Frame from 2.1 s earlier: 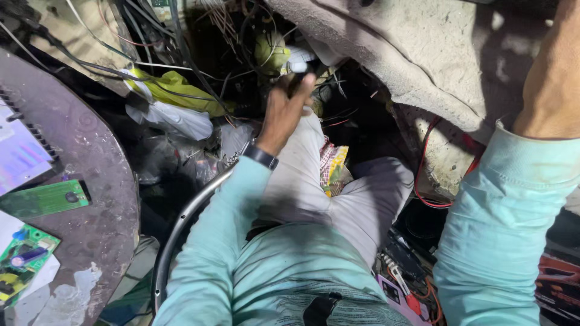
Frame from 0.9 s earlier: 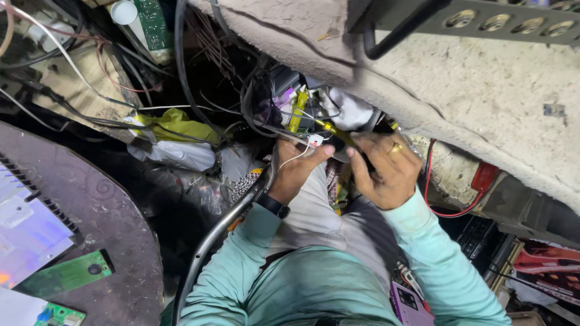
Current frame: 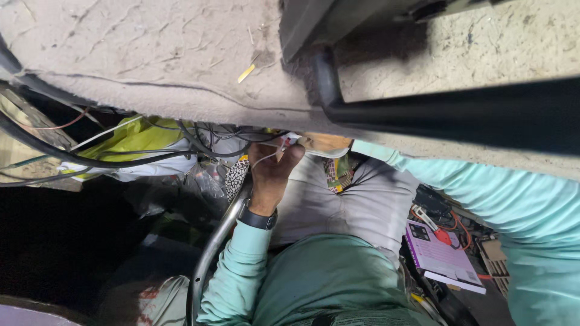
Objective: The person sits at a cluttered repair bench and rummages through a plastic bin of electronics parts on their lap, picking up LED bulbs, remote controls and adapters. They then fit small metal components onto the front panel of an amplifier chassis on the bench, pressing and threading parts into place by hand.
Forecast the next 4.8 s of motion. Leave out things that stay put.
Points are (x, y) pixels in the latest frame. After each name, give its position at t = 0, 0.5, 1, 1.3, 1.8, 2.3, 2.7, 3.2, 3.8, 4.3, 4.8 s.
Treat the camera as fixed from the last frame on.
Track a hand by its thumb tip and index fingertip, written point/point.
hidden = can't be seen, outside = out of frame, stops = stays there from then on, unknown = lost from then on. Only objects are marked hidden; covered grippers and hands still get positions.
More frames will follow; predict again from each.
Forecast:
translucent plastic parts bin: (276, 143) (279, 131) (273, 109) (278, 113) (281, 94) (285, 97) (286, 96) (281, 100) (280, 99) (252, 100) (230, 93)
yellow tester screwdriver: hidden hidden hidden hidden hidden hidden hidden hidden hidden (269, 98) (251, 100)
purple plastic gadget: hidden hidden (235, 80) (229, 101) (267, 110) (305, 107) (320, 134) (315, 126) (283, 111) (216, 107) hidden
left hand: (300, 149)/(290, 138) (310, 151)/(304, 134) (311, 149)/(298, 116) (317, 146)/(300, 117) (321, 142)/(293, 108) (322, 143)/(285, 111) (326, 142)/(290, 112) (320, 140)/(281, 112) (321, 142)/(289, 120) (253, 144)/(249, 121) (227, 149)/(210, 113)
right hand: (310, 134)/(297, 107) (333, 122)/(325, 110) (340, 130)/(340, 117) (236, 121)/(215, 96) (289, 124)/(270, 97) (274, 74)/(255, 52) (278, 108)/(263, 91) (286, 76)/(298, 71) (317, 49)/(326, 8) (325, 114)/(339, 61) (303, 72)/(312, 5)

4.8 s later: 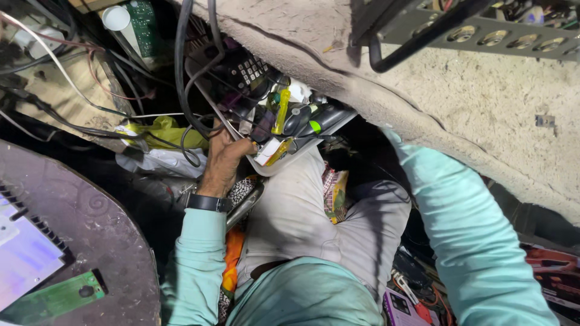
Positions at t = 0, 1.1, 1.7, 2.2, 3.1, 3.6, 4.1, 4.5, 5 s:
translucent plastic parts bin: (267, 101) (265, 98) (274, 91) (272, 94) (304, 124) (299, 130) (304, 143) (296, 137) (304, 133)
thin metal rod: hidden hidden hidden hidden hidden hidden hidden (336, 157) (371, 168)
yellow tester screwdriver: (282, 110) (283, 112) (253, 107) (251, 106) (265, 135) (266, 136) (258, 128) stops
round black device with cable: hidden (292, 121) (266, 117) (267, 126) (267, 167) (267, 171) (257, 168) stops
left hand: (252, 145)/(245, 116) (246, 137)/(242, 114) (245, 138)/(244, 115) (246, 139)/(243, 125) (249, 156)/(251, 133) (253, 157)/(263, 129) (246, 153)/(262, 120) (248, 143)/(254, 116) (256, 140)/(262, 116)
right hand: (326, 99)/(342, 55) (328, 128)/(337, 91) (308, 67)/(314, 25) (314, 61)/(319, 27) (396, 131)/(400, 119) (364, 114)/(371, 92) (325, 194)/(327, 138) (367, 129)/(367, 121) (398, 91)/(410, 68)

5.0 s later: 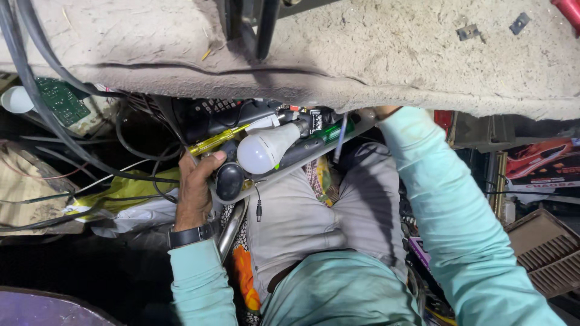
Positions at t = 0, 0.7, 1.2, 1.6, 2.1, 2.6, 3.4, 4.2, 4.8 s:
translucent plastic parts bin: (263, 131) (265, 136) (270, 148) (290, 155) (342, 174) (332, 184) (368, 173) stops
white LED bulb with printed label: (266, 149) (265, 149) (264, 174) (278, 189) (327, 211) (318, 209) (349, 193) hidden hidden
white LED bulb: hidden hidden (347, 126) (334, 133) (390, 168) (376, 172) (413, 207) (397, 238) (397, 238)
crumpled white cloth: hidden hidden (259, 124) (289, 140) (348, 162) (334, 164) (361, 162) (382, 173) (367, 219)
thin metal rod: (341, 138) (351, 141) (374, 153) (383, 185) (452, 200) hidden hidden hidden hidden
yellow tester screwdriver: (216, 141) (214, 142) (212, 155) (236, 158) (298, 177) (289, 176) (330, 160) hidden hidden
round black device with cable: (229, 181) (228, 180) (223, 193) (243, 198) (309, 206) (298, 205) (294, 208) stops
left hand: (217, 157)/(215, 132) (220, 155)/(215, 134) (229, 162)/(215, 144) (243, 167)/(231, 151) (301, 190)/(294, 165) (305, 186)/(289, 160) (401, 222)/(407, 209) (388, 187)/(387, 141) (343, 235)/(369, 185)
right hand: (333, 53)/(335, 26) (382, 51)/(391, 22) (386, 94)/(390, 63) (391, 134)/(382, 143) (451, 178)/(441, 163) (391, 230)/(383, 211) (450, 240)/(449, 234) (384, 201)/(395, 178) (387, 233)/(392, 206)

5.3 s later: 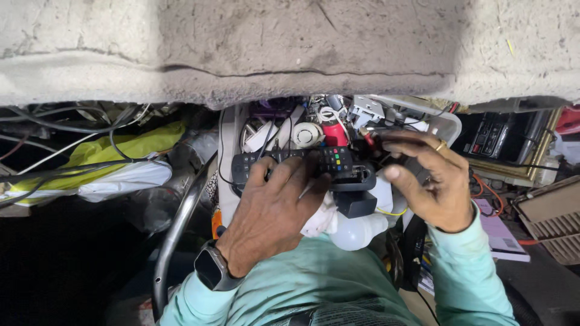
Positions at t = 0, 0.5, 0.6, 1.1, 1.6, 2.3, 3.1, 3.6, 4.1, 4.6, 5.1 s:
crumpled white cloth: (319, 217) (319, 228) (319, 229) (321, 234) hidden hidden hidden hidden hidden (325, 213) (403, 155)
black remote with coloured buttons: (295, 166) (293, 173) (294, 175) (298, 180) (291, 182) (290, 179) (285, 171) (290, 168) (288, 150) stops
dark remote with green sticker: (349, 177) (355, 179) (356, 177) hidden hidden hidden hidden hidden hidden hidden (294, 179)
purple plastic gadget: hidden hidden hidden hidden (255, 115) (255, 115) (249, 113) (291, 108) (329, 103) stops
left hand: (300, 212)/(323, 176) (302, 217)/(323, 190) (304, 219)/(323, 194) (305, 222)/(327, 200) (310, 223)/(329, 198) (313, 224)/(333, 196) (331, 220)/(341, 202) (338, 227)/(341, 199) (327, 210)/(336, 193) (322, 220)/(317, 180) (268, 189)/(249, 161)
right hand: (382, 174)/(384, 146) (388, 178)/(370, 163) (399, 181)/(381, 169) (358, 151)/(326, 133) (339, 146)/(315, 128) (326, 137)/(315, 126) (278, 154)/(266, 138) (299, 154)/(306, 127) (342, 181)/(330, 149) (355, 260)/(348, 171) (380, 172)/(405, 124)

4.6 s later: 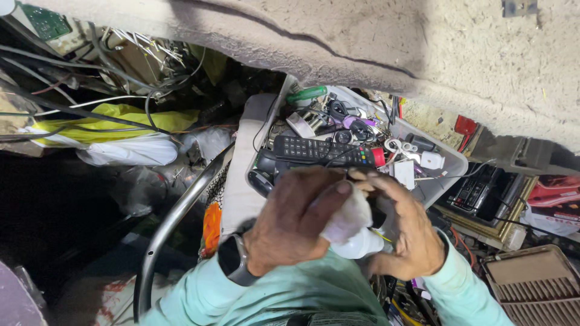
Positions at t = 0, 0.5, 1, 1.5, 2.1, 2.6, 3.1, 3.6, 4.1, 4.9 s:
white LED bulb with printed label: (287, 206) (287, 206) (287, 206) (287, 206) (287, 206) (287, 206) (287, 206) (287, 206) (336, 144) (299, 162)
white LED bulb: (358, 244) (358, 244) (358, 244) (352, 239) (351, 238) (354, 232) (348, 226) (348, 207) (389, 186) (339, 195)
crumpled white cloth: (347, 216) (419, 182) (415, 168) (421, 180) stops
black remote with coloured buttons: (324, 152) (324, 153) (333, 156) (324, 154) (335, 155) (318, 158) (318, 158) (318, 158) hidden hidden
dark remote with green sticker: hidden (326, 178) (340, 182) (326, 180) (339, 181) (296, 188) (296, 188) (296, 188) (309, 126) (334, 132)
left hand: (337, 224)/(348, 183) (294, 184)/(287, 154) (317, 215)/(327, 160) (266, 195)/(278, 142) (316, 209)/(322, 151) (279, 237)/(257, 168) (291, 234)/(249, 165) (271, 187)/(272, 153) (306, 157)/(298, 123) (282, 190)/(258, 131)
right hand: (362, 267)/(371, 184) (392, 194)/(426, 155) (386, 214)/(403, 174) (356, 273)/(380, 244) (361, 255)/(384, 230) (360, 245)/(367, 224) (349, 229)/(371, 213) (333, 203)/(371, 189) (366, 181)/(415, 174) (323, 201)/(323, 192)

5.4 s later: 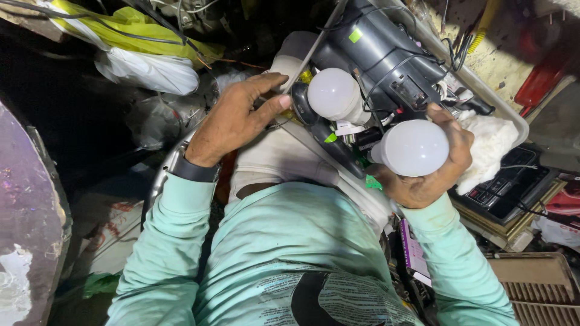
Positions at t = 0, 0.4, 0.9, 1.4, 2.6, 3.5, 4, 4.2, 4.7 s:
white LED bulb with printed label: (337, 95) (337, 95) (357, 94) (375, 105) (375, 97) stops
white LED bulb: (412, 149) (427, 170) (459, 184) outside outside (556, 115) (524, 89) stops
crumpled white cloth: (488, 147) (488, 147) (488, 147) (488, 147) (496, 148) (530, 86) hidden hidden hidden
dark remote with green sticker: (385, 65) (385, 65) (397, 70) (402, 89) (405, 74) stops
black power adapter: (408, 148) (408, 148) (408, 148) (408, 148) (408, 148) (408, 148) (408, 148) (423, 138) (461, 111)
left hand: (290, 100)/(284, 72) (290, 104)/(271, 53) (346, 121)/(384, 68) (357, 131)/(414, 60) (487, 175)/(528, 163) (513, 104)/(501, 82) (455, 136)/(504, 98) (410, 169)/(443, 152) (431, 100)/(469, 87)
right hand: (371, 152)/(456, 122) (399, 183)/(476, 152) (424, 196)/(529, 179) outside outside outside unknown

